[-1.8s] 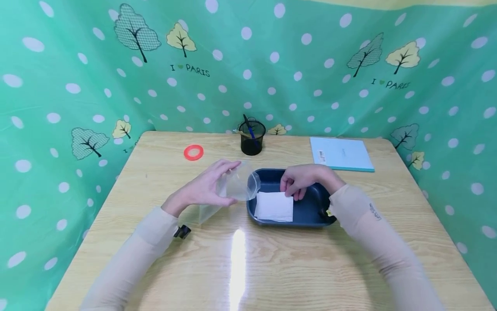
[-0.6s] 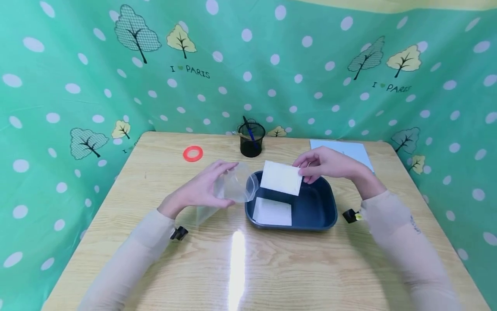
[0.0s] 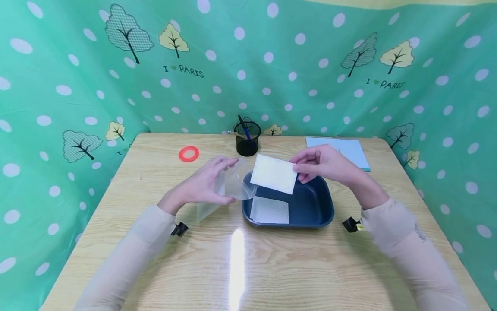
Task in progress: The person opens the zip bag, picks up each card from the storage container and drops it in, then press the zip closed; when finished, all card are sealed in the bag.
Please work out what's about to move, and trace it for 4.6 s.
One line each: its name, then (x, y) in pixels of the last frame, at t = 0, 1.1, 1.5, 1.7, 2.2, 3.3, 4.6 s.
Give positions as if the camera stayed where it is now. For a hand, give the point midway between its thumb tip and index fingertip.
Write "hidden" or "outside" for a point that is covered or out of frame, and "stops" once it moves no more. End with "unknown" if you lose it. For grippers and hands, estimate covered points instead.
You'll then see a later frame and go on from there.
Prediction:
white card: (274, 174) (257, 181) (250, 181) (246, 181) (239, 182) hidden hidden
right hand: (291, 167) (270, 171) (261, 168) (256, 167) (251, 165) (264, 163) (270, 190)

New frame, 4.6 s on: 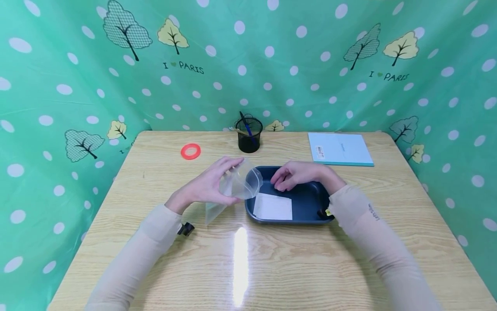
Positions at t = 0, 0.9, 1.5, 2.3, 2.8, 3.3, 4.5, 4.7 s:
white card: (273, 207) (273, 207) (273, 207) (273, 205) (272, 205) (272, 200) (274, 163) (272, 164)
left hand: (238, 181) (237, 183) (235, 184) (236, 184) (236, 185) (236, 185) (227, 179) (229, 177)
right hand: (273, 187) (272, 195) (275, 199) (276, 201) (276, 200) (277, 195) (290, 164) (288, 165)

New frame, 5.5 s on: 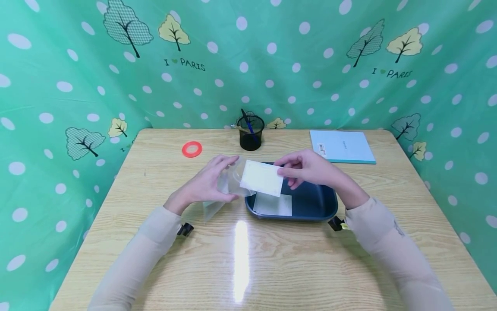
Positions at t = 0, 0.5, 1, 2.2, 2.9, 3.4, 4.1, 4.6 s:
white card: (262, 178) (256, 178) (249, 176) (245, 176) (236, 181) hidden hidden hidden
right hand: (274, 170) (265, 169) (256, 162) (259, 165) (271, 160) (273, 175) (274, 189) (273, 193)

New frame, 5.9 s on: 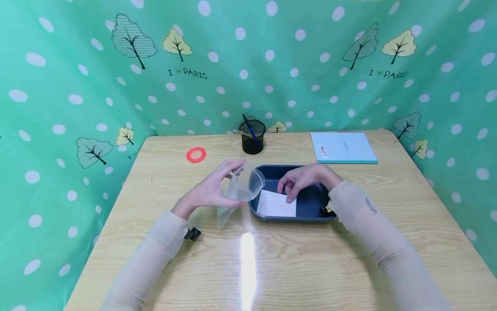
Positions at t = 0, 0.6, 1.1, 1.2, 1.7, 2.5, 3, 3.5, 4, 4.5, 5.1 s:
white card: (277, 204) (279, 195) (276, 178) (275, 171) (273, 159) (265, 171) (270, 173) (259, 176) (249, 180) (242, 183) hidden
right hand: (282, 199) (285, 190) (283, 170) (285, 165) (289, 159) (282, 169) (281, 161) (268, 163) (256, 165) (257, 164) (267, 166)

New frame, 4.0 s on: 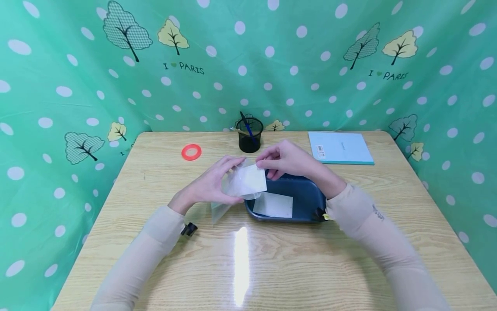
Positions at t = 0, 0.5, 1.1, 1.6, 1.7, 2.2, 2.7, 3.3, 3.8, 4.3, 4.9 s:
white card: (273, 206) (273, 206) (273, 206) (273, 206) (273, 206) (273, 206) (273, 206) (273, 206) (274, 205) (274, 205) (275, 195)
right hand: (254, 165) (255, 164) (265, 166) (272, 171) (273, 173) (275, 184) (276, 191) (278, 199) (282, 201) (282, 200) (281, 189)

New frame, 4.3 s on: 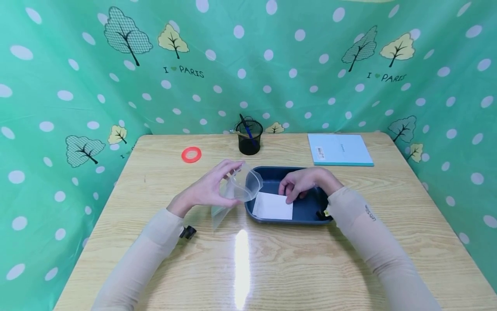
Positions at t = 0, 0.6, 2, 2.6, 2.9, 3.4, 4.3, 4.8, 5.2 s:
white card: (273, 206) (274, 196) (274, 175) (269, 178) (264, 177) (256, 180) (238, 186) hidden hidden
right hand: (282, 201) (281, 191) (288, 164) (279, 166) (271, 162) (263, 164) (261, 165) (268, 167) (271, 171)

